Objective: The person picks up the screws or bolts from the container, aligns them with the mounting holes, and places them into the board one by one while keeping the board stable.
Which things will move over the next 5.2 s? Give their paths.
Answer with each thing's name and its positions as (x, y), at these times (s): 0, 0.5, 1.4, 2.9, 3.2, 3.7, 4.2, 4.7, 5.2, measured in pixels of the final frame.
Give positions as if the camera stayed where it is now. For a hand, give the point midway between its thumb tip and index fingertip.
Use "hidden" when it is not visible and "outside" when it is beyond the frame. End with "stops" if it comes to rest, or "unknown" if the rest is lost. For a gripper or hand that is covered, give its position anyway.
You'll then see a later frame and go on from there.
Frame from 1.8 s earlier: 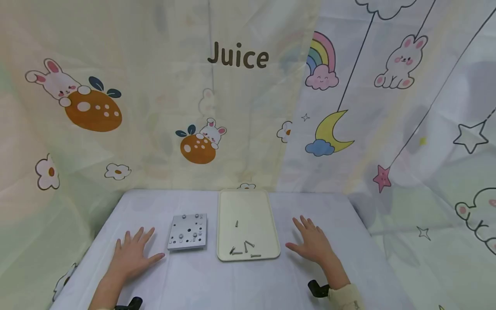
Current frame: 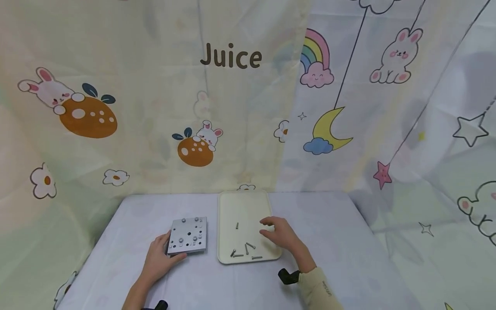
small metal screw: (237, 226) (237, 226) (237, 226) (238, 226) (237, 223) (223, 222) (208, 222) (200, 227) (199, 229)
right hand: (262, 227) (250, 225) (241, 227) (238, 229) (237, 227) (224, 223) (207, 224) (200, 228) (200, 231)

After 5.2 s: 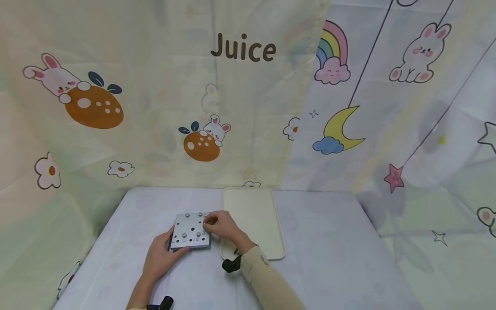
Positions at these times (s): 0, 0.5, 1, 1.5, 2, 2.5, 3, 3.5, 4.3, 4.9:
right hand: (204, 227) (203, 227) (203, 226) (203, 226) (205, 226) (214, 224) (239, 228) (259, 240) (260, 246) (258, 246)

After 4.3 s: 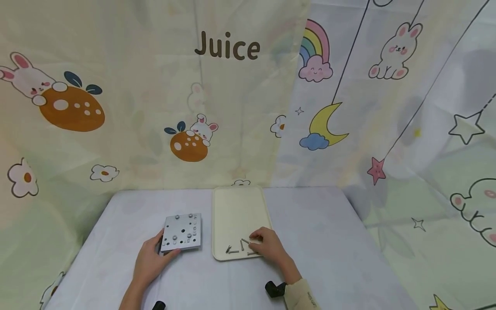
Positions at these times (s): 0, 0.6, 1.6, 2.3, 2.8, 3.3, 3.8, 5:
small metal screw: (246, 241) (246, 241) (243, 231) (214, 221) (202, 215) (194, 215) (194, 216) (194, 220)
right hand: (251, 244) (249, 244) (243, 233) (215, 221) (203, 214) (194, 215) (194, 215) (215, 220)

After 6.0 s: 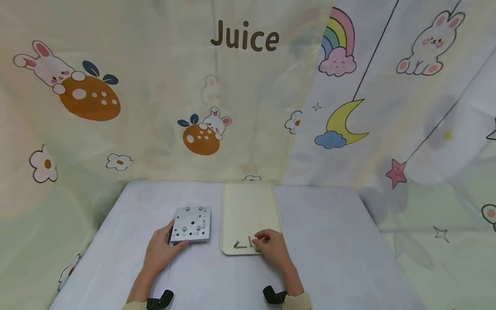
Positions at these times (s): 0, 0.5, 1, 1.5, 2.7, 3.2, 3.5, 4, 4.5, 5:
small metal screw: (250, 241) (250, 241) (251, 240) (252, 240) (219, 215) (203, 215) (200, 215) stops
right hand: (256, 241) (252, 247) (252, 246) (256, 243) (220, 215) (204, 212) (200, 212) stops

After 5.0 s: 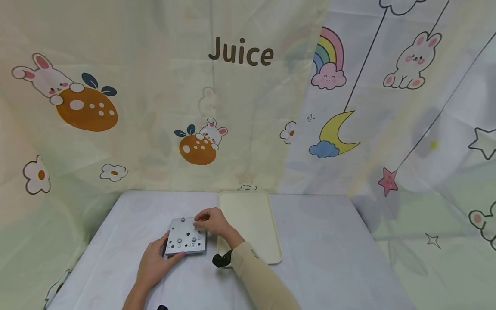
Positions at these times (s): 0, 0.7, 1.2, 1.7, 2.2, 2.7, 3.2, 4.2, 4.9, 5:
dark metal screw: (233, 255) (233, 255) (233, 255) (233, 255) (233, 255) (233, 254) (232, 247) (206, 242) (199, 242) (199, 241)
right hand: (194, 224) (215, 225) (229, 237) (235, 247) (236, 252) (235, 253) (236, 251) (206, 242) (199, 242) (200, 241)

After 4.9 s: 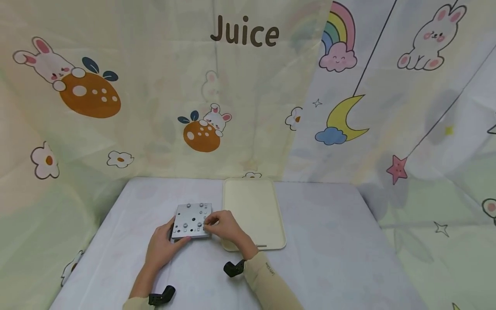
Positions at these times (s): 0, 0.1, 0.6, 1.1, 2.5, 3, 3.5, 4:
small metal screw: (242, 244) (242, 244) (242, 244) (242, 244) (242, 244) (238, 243) (237, 240) (234, 233)
right hand: (204, 228) (205, 228) (204, 227) (203, 229) (240, 242) (239, 246) (239, 241) (236, 235)

